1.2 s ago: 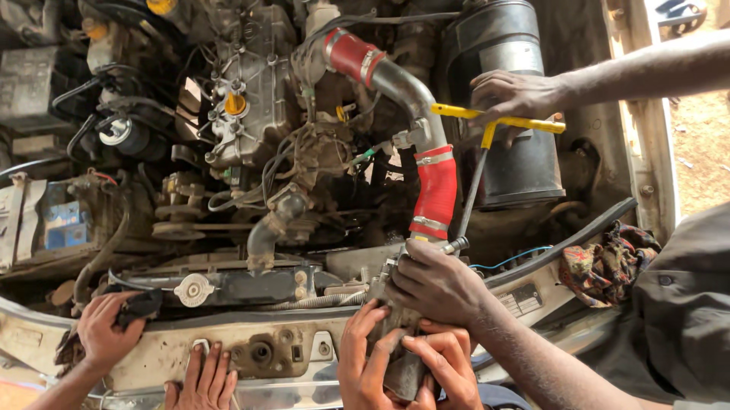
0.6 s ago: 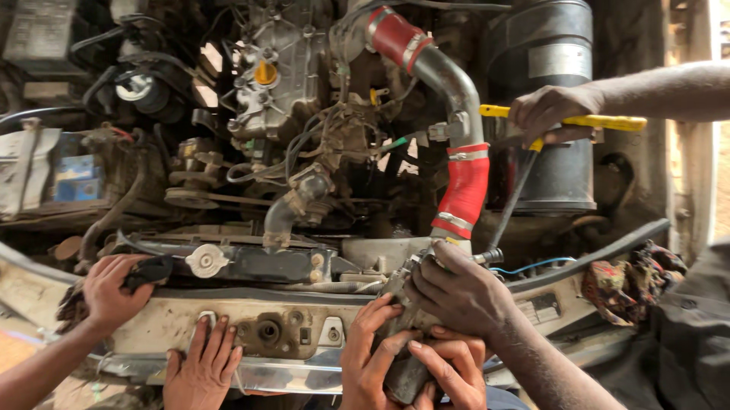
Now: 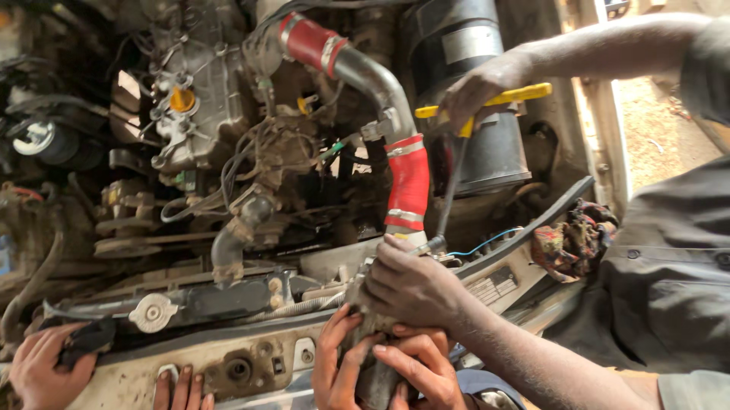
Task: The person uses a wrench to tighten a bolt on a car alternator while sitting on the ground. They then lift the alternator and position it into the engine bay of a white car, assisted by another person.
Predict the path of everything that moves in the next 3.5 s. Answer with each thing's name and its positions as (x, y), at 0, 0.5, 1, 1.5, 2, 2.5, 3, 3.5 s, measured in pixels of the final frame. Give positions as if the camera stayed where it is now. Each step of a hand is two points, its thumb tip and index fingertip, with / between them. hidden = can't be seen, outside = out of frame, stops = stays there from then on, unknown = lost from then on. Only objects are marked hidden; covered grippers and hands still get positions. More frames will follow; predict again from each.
metal car alternator: (382, 330) (337, 304) (343, 295) (386, 321) (378, 326) (388, 321) (394, 319) (399, 309)
left hand: (388, 365)/(374, 334) (403, 361)/(394, 331) (414, 367)/(398, 326) (405, 364)/(376, 320) (395, 372)/(366, 331) (400, 377)/(370, 329) (407, 377)/(380, 330) (415, 354)/(389, 314)
right hand: (385, 297)/(371, 282) (352, 259)/(312, 265) (354, 293)/(354, 285) (400, 369)/(393, 330) (384, 374)/(379, 335) (391, 381)/(385, 337) (407, 395)/(389, 340) (405, 246)/(395, 218)

